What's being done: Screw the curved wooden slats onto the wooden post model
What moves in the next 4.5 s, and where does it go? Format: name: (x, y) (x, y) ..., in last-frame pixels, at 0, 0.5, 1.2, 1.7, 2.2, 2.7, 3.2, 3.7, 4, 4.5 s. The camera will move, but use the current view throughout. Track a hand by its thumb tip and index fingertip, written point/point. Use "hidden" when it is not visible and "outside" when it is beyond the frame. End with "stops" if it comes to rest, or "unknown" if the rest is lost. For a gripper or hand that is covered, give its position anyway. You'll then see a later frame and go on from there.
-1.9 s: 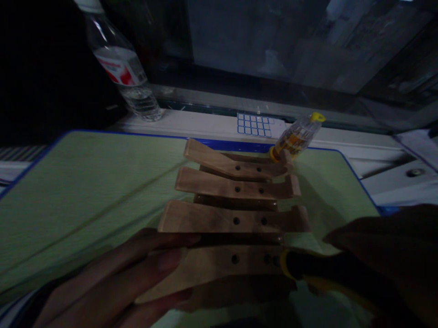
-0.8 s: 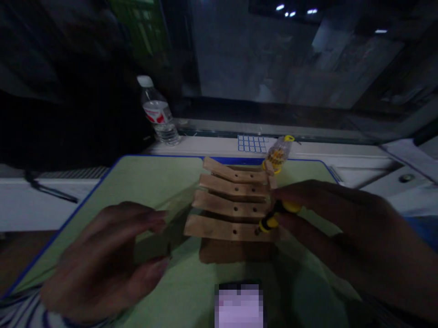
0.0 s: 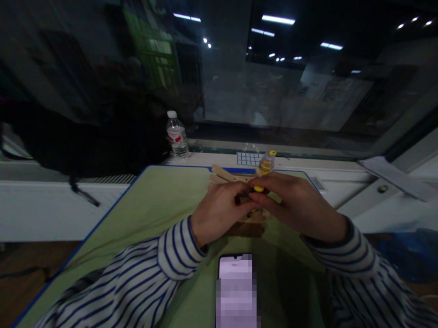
left hand: (255, 200)/(255, 198) (258, 204)/(258, 205) (256, 205)/(257, 206) (257, 205)/(259, 208) (258, 205)/(258, 205) (257, 205)/(260, 208) (258, 206)/(259, 208) (258, 206)/(257, 209) (257, 205)/(262, 209) (260, 205)/(256, 208)

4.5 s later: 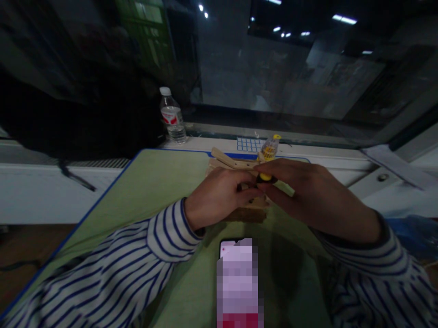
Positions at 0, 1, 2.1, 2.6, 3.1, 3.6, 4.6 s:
left hand: (262, 191)/(258, 194) (264, 193)/(264, 193) (261, 193)/(262, 192) (258, 193)/(265, 192) (261, 197)/(261, 194) (259, 197)/(269, 194) (260, 197)/(266, 193)

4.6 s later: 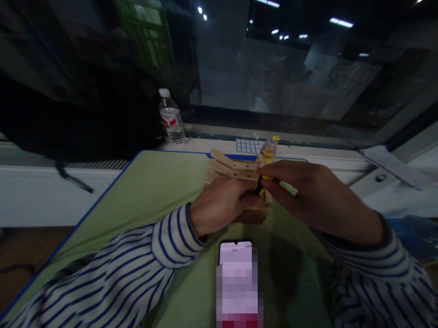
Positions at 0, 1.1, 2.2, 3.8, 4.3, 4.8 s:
left hand: (259, 199)/(266, 194) (259, 199)/(265, 195) (210, 192)/(211, 196) unknown

